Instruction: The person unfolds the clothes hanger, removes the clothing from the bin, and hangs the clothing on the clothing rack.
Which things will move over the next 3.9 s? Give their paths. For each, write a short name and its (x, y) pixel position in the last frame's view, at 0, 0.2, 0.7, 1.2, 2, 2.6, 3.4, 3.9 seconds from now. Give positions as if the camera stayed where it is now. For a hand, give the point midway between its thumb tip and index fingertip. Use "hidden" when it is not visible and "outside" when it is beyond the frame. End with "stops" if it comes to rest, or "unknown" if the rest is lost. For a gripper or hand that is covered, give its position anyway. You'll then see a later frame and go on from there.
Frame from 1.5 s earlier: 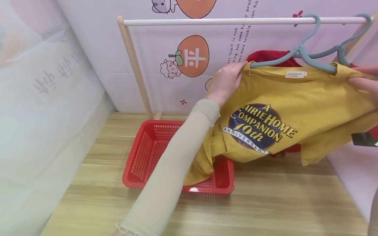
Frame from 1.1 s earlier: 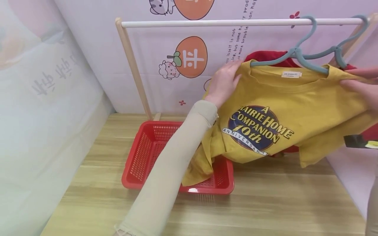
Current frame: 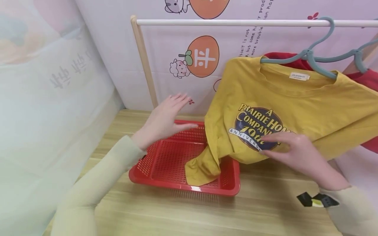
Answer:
yellow printed T-shirt: (281, 111) (281, 111) (278, 112) (279, 109) (288, 114) (295, 117) (298, 114) hidden
left hand: (198, 112) (182, 132) (154, 159) stops
right hand: (266, 148) (257, 158) (250, 157) (259, 139) unknown

